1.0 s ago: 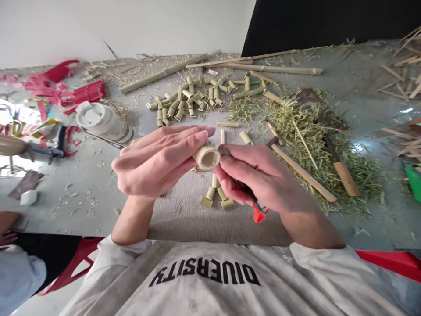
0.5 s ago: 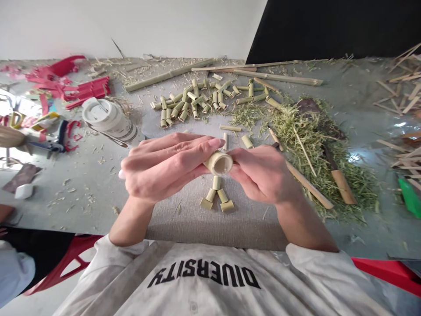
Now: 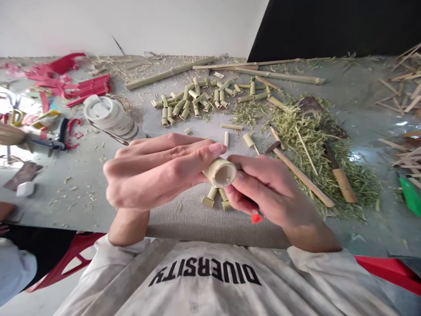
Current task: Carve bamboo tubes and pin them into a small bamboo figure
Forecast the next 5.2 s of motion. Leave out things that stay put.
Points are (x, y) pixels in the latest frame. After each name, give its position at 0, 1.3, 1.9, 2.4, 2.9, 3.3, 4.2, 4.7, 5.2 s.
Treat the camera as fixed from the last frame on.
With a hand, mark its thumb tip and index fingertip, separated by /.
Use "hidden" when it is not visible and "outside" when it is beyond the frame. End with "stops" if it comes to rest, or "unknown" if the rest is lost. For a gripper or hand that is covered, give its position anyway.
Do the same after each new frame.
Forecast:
thick pale bamboo tube: (220, 172) (204, 201) (216, 233) (221, 234) (217, 234) (217, 233) (215, 226) (212, 218) (210, 220)
red and black utility knife: (251, 206) (230, 227) (244, 262) (236, 243) (229, 228) (247, 252) (244, 250) (242, 250) (240, 250)
left hand: (215, 174)/(223, 156) (206, 209)/(204, 200) (206, 232)/(216, 236) (214, 236)/(220, 238) (212, 237)/(214, 235) (208, 233)/(217, 231) (209, 228)/(214, 226) (202, 219)/(213, 220) (208, 224)/(215, 219)
right hand: (226, 175)/(234, 196) (210, 209)/(214, 219) (217, 233)/(228, 249) (225, 226)/(226, 232) (221, 230)/(226, 241) (218, 228)/(229, 250) (220, 221)/(222, 231) (214, 218)/(223, 238) (214, 219)/(222, 238)

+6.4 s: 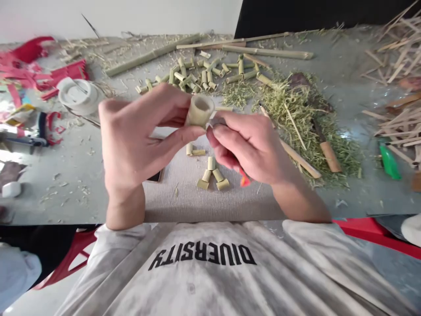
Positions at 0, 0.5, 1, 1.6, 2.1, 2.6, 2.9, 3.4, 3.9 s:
thick pale bamboo tube: (199, 113) (199, 117) (199, 119) (196, 120) (198, 121) (200, 117) (200, 104) (217, 131) (218, 134)
red and black utility knife: (232, 156) (208, 120) (209, 122) (207, 124) (210, 124) (236, 148) (234, 124) (265, 111) (261, 112)
right hand: (210, 126)/(218, 149) (217, 126)/(215, 135) (216, 131)/(221, 141) (211, 132)/(218, 143) (212, 135)/(219, 148) (213, 127)/(221, 145) (231, 122)/(234, 140) (251, 94)/(253, 121) (249, 104)/(247, 127)

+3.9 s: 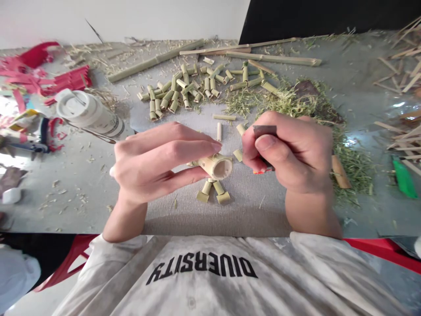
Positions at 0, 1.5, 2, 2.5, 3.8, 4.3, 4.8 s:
thick pale bamboo tube: (216, 167) (208, 136) (207, 137) (204, 138) (211, 127) (202, 125) (201, 127)
red and black utility knife: (264, 145) (240, 148) (221, 148) (217, 146) (230, 139) (217, 138) (211, 139)
left hand: (220, 177)/(220, 158) (232, 159)/(220, 143) (235, 157)/(219, 145) (231, 152)/(211, 148) (215, 137)/(225, 125) (207, 137)/(210, 134) (205, 138)/(205, 135)
right hand: (251, 136)/(249, 157) (225, 148)/(226, 148) (225, 150)/(223, 156) (228, 150)/(220, 152) (228, 145)/(227, 156) (220, 144)/(218, 154) (215, 143)/(217, 154)

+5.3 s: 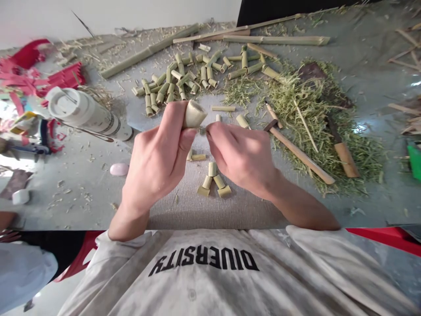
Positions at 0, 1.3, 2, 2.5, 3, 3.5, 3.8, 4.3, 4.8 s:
thick pale bamboo tube: (193, 117) (187, 109) (181, 116) (181, 115) (202, 152) (195, 155) (195, 165) (196, 171) (194, 173)
red and black utility knife: (206, 131) (230, 178) (197, 131) (198, 134) (212, 154) (205, 159) (206, 169) (224, 199) (222, 200)
left hand: (199, 133)/(198, 119) (193, 128)/(188, 113) (185, 129)/(185, 117) (188, 131)/(189, 120) (204, 157)/(197, 164) (196, 162)/(198, 161) (197, 174)/(198, 164) (198, 180)/(198, 168) (197, 182)/(198, 168)
right hand: (211, 136)/(214, 150) (199, 130)/(203, 150) (200, 135)/(203, 146) (200, 133)/(202, 145) (214, 160)/(214, 166) (208, 162)/(208, 170) (206, 172)/(211, 183) (204, 180)/(210, 190) (203, 180)/(208, 191)

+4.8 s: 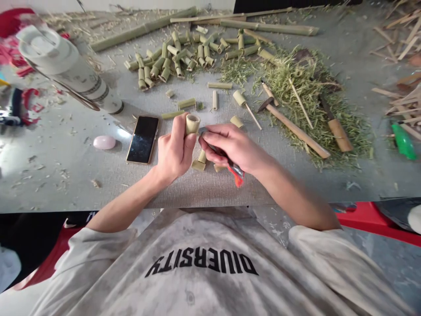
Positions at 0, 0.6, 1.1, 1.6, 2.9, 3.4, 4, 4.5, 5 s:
thick pale bamboo tube: (192, 126) (190, 120) (191, 124) (205, 149) (199, 131) (202, 130) (204, 132) stops
red and black utility knife: (222, 156) (202, 127) (220, 128) (229, 125) (228, 124) (215, 131) (220, 138) (218, 134) (216, 139)
left hand: (195, 133)/(196, 123) (193, 127)/(191, 130) (195, 121)/(201, 127) (204, 155)/(210, 146) (199, 135)/(206, 129) (213, 145)/(208, 131) (220, 145)/(213, 138) (215, 137)/(205, 146) (220, 147)/(209, 139)
right hand: (201, 132)/(207, 148) (204, 129)/(206, 141) (222, 130)/(219, 132) (230, 128)/(226, 129) (228, 127)/(227, 129) (215, 139)/(209, 123) (217, 140)/(215, 137) (217, 137)/(215, 130) (215, 142)/(214, 138)

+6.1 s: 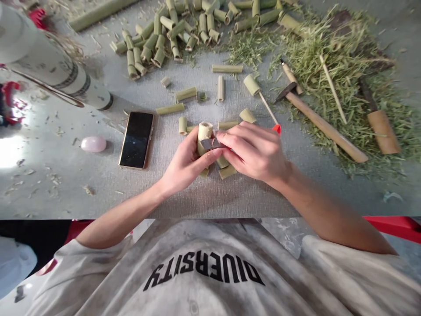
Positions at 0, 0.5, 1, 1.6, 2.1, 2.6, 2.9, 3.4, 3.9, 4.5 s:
red and black utility knife: (220, 142) (217, 140) (225, 139) (218, 141) (216, 140) (240, 126) (258, 117) (240, 131) (223, 136) (223, 135)
left hand: (224, 149)/(214, 145) (218, 146)/(207, 151) (219, 147)/(210, 151) (221, 146)/(208, 152) (218, 145)/(204, 154) (214, 139)/(201, 154) (208, 129)/(200, 154) (208, 137)/(202, 141) (203, 130)/(214, 132) (202, 136)/(216, 129)

